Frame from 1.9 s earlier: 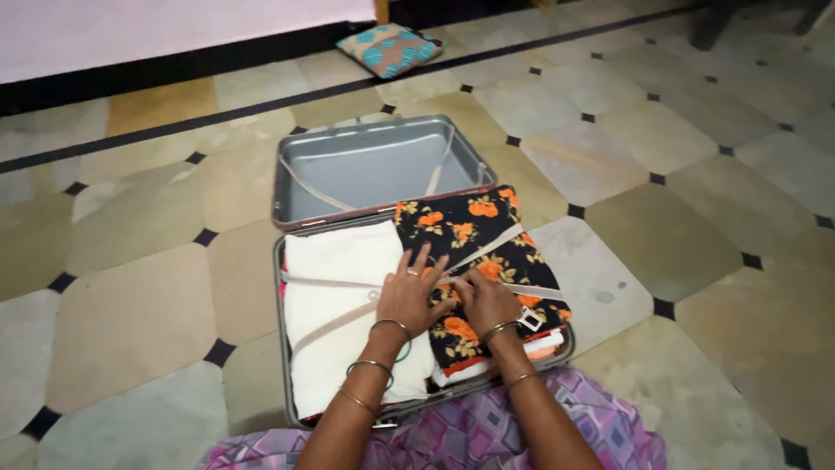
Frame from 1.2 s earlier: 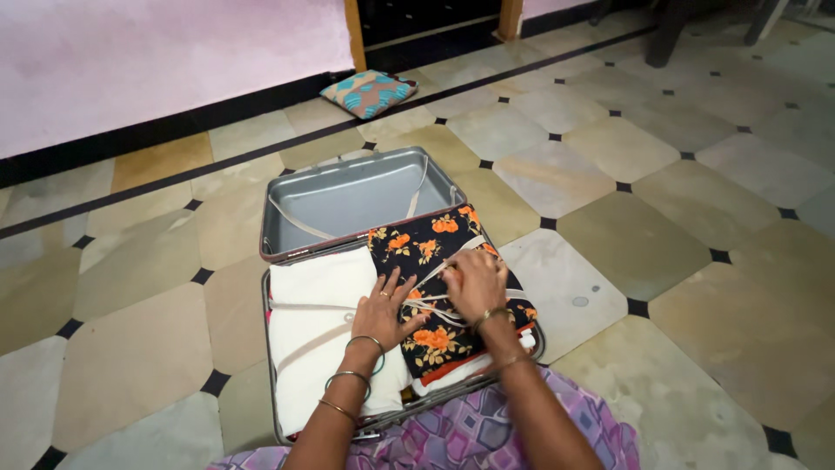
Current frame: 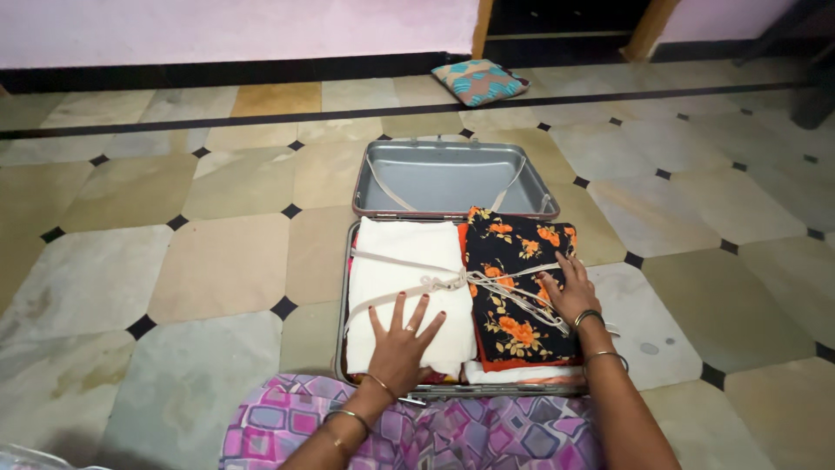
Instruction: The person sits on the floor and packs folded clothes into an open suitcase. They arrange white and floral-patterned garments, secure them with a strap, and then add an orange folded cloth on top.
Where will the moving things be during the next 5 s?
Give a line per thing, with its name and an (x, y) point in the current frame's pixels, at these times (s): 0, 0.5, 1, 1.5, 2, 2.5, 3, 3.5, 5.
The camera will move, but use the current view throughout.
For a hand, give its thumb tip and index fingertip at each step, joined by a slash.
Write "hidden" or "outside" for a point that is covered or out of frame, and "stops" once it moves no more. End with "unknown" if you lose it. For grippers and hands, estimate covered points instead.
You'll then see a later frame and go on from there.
beige suitcase strap: (467, 277) (467, 277) (467, 277) (467, 277) (467, 277) (467, 277) (478, 281) (486, 290) (479, 299)
left hand: (433, 371)/(446, 313) (441, 378)/(450, 318) (456, 380)/(447, 319) (451, 374)/(447, 319) (451, 371)/(447, 318) (452, 372)/(447, 318) (468, 305)/(464, 270) (465, 282)/(470, 259) (447, 284)/(443, 279)
right hand: (542, 275)/(560, 253) (537, 273)/(551, 252) (476, 293)/(482, 264) (474, 295)/(483, 263) (473, 295)/(482, 264) (470, 296)/(481, 265) (520, 292)/(523, 276) (505, 307)/(517, 293) (487, 291)/(488, 286)

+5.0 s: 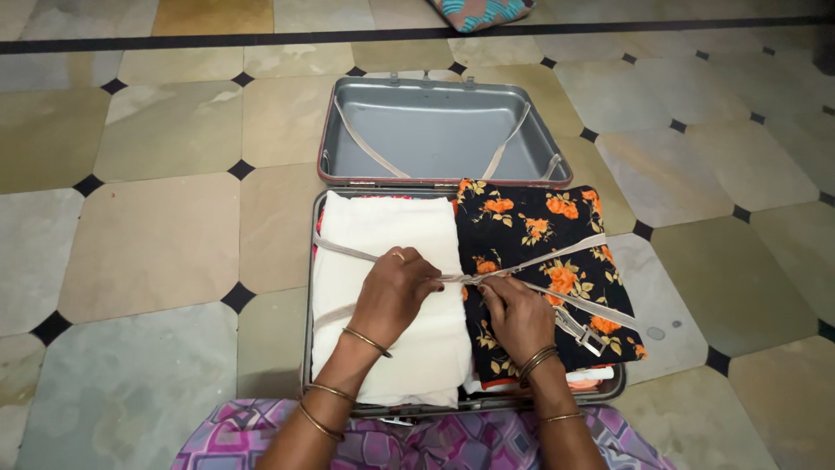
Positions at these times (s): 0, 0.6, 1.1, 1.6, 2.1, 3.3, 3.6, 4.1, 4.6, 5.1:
left hand: (439, 285)/(434, 279) (449, 294)/(442, 286) (428, 273)/(427, 276) (439, 273)/(442, 274) (444, 278)/(448, 276) (480, 290)/(480, 294) (466, 272)/(469, 281) (473, 282)/(476, 279) (479, 291)/(479, 273) (474, 278)/(473, 282)
right hand: (486, 288)/(486, 282) (490, 288)/(489, 283) (517, 285)/(515, 284) (519, 289)/(517, 286) (539, 280)/(538, 276) (538, 261)/(516, 239) (513, 263)/(514, 240) (483, 283)/(485, 273) stops

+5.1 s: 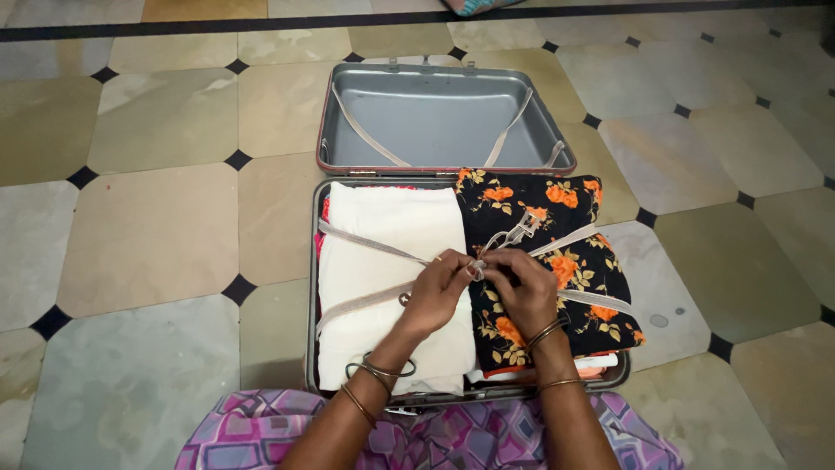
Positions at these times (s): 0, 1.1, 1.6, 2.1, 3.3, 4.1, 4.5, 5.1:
beige suitcase strap: (476, 266) (478, 268) (489, 249) stops
black and orange floral garment: (544, 264) (544, 264) (544, 264) (544, 264) (527, 266) (533, 259) (541, 253) (541, 253)
left hand: (474, 267)/(473, 271) (442, 275)/(445, 269) (435, 255)/(417, 226) (472, 381)/(466, 297) (423, 291)/(408, 250) (409, 267)/(379, 228) (407, 305)/(364, 253) (418, 311)/(371, 251)
right hand: (483, 268)/(487, 257) (507, 256)/(500, 257) (509, 260)/(524, 219) (481, 367)/(508, 299) (522, 203)/(526, 178) (485, 192)/(491, 170) (345, 221)/(337, 207) (365, 192)/(371, 174)

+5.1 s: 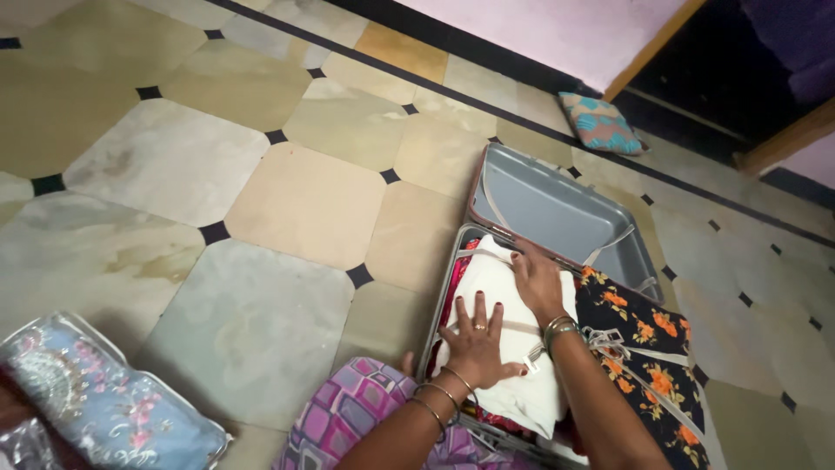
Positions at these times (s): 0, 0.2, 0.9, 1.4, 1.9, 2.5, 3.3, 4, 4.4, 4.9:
black and orange floral garment: (638, 366) (638, 366) (638, 366) (638, 366) (638, 366) (638, 366) (644, 380) (637, 378) (614, 381) (630, 394)
left hand: (524, 372)/(496, 303) (498, 347)/(483, 287) (470, 330)/(472, 274) (523, 360)/(532, 333) (547, 364)/(549, 327) (662, 428)/(668, 376) (669, 410)/(665, 367) (684, 376)/(689, 356) (677, 350)/(668, 352) (679, 350)/(675, 332)
right hand: (515, 254)/(517, 241) (479, 294)/(475, 269) (473, 357)/(483, 312) (462, 416)/(460, 386) (658, 408)/(690, 390) (647, 416)/(693, 420) (648, 446)/(667, 455) (687, 387)/(707, 388) (681, 389)/(708, 388) (689, 392)/(721, 381)

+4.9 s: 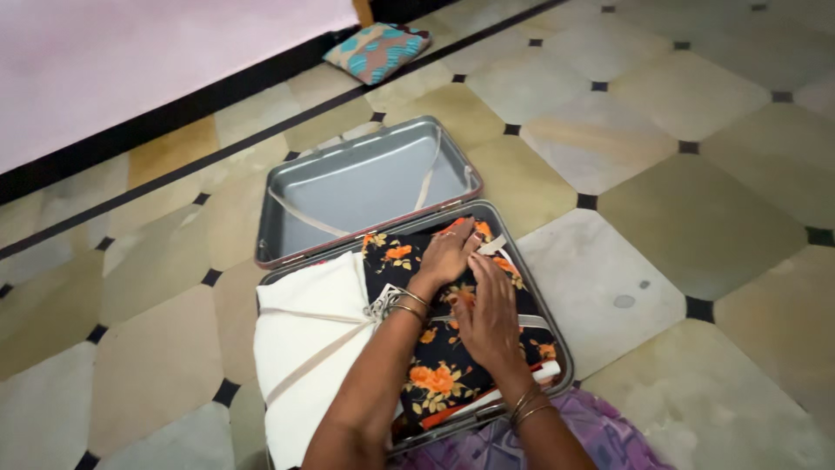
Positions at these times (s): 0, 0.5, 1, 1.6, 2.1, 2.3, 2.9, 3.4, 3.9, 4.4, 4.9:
black and orange floral garment: (453, 317) (452, 297) stops
left hand: (476, 236)/(472, 218) (399, 277)/(389, 252) (393, 270)/(383, 255) (327, 353)/(310, 319) (314, 362)/(304, 330) (299, 370)/(300, 342) (293, 404)/(293, 365) (335, 416)/(320, 372) (346, 465)/(329, 397) (329, 419)/(322, 385) (313, 414)/(300, 376)
right hand: (456, 294)/(476, 260) (441, 296)/(452, 261) (391, 329)/(399, 279) (390, 336)/(392, 289) (391, 331)/(391, 291) (383, 334)/(384, 298) outside/(278, 465) (393, 353)/(394, 320) (405, 364)/(409, 321) (365, 440)/(385, 415) (353, 452)/(363, 410)

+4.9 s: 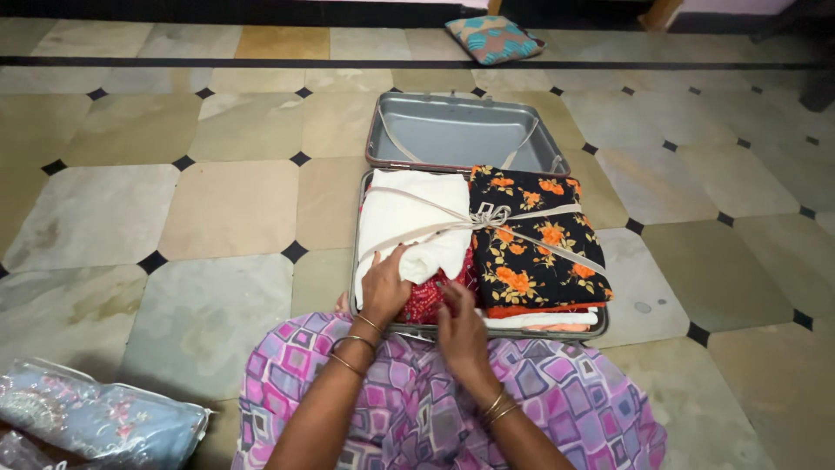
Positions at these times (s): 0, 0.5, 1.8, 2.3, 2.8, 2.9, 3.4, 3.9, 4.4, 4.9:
red patterned garment: (432, 295) (439, 282) (447, 288) (389, 311) hidden hidden hidden hidden hidden hidden
folded white and peach cloth: (540, 321) (540, 321) (540, 321) (540, 321) (540, 321) (540, 321) (528, 305) (528, 306) (540, 299) (533, 299)
left hand: (405, 276)/(407, 243) (432, 301)/(411, 233) (437, 290)/(422, 239) (486, 316)/(489, 270) (475, 318)/(469, 298) (474, 318)/(466, 302) (473, 315)/(469, 312) (488, 294)/(492, 293) (482, 274)/(494, 274) (479, 300)/(479, 306)
right hand: (440, 307)/(453, 283) (449, 298)/(463, 273) (448, 316)/(446, 291) (484, 316)/(500, 254) (534, 276)/(544, 242) (523, 290)/(532, 248) (524, 283)/(540, 244) (518, 283)/(543, 240) (506, 305)/(543, 242) (515, 296)/(539, 240)

